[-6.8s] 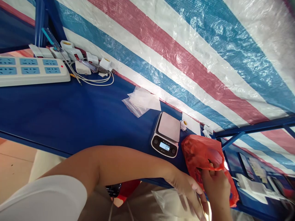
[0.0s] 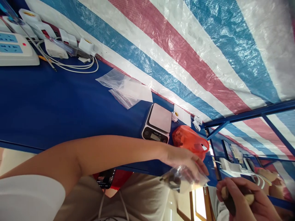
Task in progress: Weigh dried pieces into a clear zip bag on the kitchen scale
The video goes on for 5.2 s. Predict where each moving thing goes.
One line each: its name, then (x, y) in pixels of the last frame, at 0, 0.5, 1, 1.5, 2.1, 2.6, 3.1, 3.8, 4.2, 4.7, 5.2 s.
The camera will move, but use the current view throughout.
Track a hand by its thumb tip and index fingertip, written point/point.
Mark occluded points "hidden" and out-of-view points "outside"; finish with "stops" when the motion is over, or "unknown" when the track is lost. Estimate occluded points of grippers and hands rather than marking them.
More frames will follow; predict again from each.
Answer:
red plastic bag: (190, 141) (190, 141) (190, 141) (190, 141) (190, 141) (190, 141) (190, 141) (194, 145) (194, 142) (196, 142) (202, 147)
clear zip bag: (183, 178) (161, 124) (165, 121) stops
bunch of tan and brown dried pieces: (236, 199) (179, 163) (184, 157) (183, 155) (183, 156) (184, 157) (187, 160) (180, 156) stops
left hand: (200, 184)/(207, 175) (178, 143)/(191, 137) (151, 95)/(144, 99) (153, 106)/(141, 107) (156, 106)/(141, 107) (155, 108)/(144, 110) (156, 108)/(153, 105) (152, 107)/(141, 109) stops
right hand: (224, 179)/(229, 182) (175, 153)/(176, 154) (184, 147)/(183, 151) (180, 147)/(181, 150) (180, 147)/(180, 154) (181, 148)/(182, 151) (183, 155)/(187, 156) (193, 156)/(190, 148) (185, 147)/(188, 144) (193, 151)/(190, 148) (199, 157)/(200, 154)

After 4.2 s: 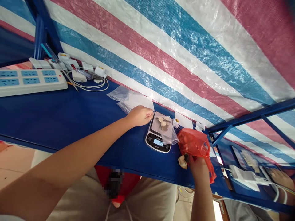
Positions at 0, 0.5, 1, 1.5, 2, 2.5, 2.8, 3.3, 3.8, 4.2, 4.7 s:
clear zip bag: (166, 127) (166, 127) (166, 127) (166, 127) (166, 127) (167, 128) (172, 140) (172, 142) (166, 130) stops
dark dried piece: hidden hidden (202, 164) (198, 167) (178, 154) (177, 140) (189, 154) (188, 156) (171, 158) (171, 166) (171, 165)
right hand: (189, 152)/(192, 149) (196, 156)/(194, 154) (202, 161)/(204, 158) (201, 162)/(201, 160) (175, 147)/(177, 137) (177, 132)/(177, 125) (188, 146)/(185, 136) (186, 147)/(185, 137) (171, 148)/(173, 142) (170, 160)/(171, 157) (170, 160)/(173, 155)

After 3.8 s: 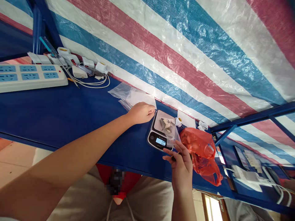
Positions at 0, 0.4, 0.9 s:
dark dried piece: (174, 158) (173, 167) (174, 165)
left hand: (152, 112)/(145, 113) (154, 111)/(149, 113) (157, 109)/(144, 112)
right hand: (174, 149)/(176, 142) (172, 161)/(174, 157) (173, 160)/(175, 155)

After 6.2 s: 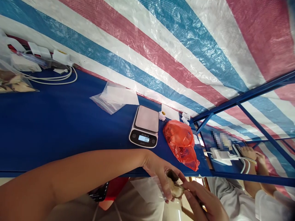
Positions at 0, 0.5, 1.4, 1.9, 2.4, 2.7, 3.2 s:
clear zip bag: (152, 190) (149, 193) (150, 138) (150, 119) stops
dark dried piece: hidden hidden hidden hidden (191, 161) (190, 156) (189, 151)
left hand: (162, 202)/(186, 190) (159, 209)/(176, 207) unknown

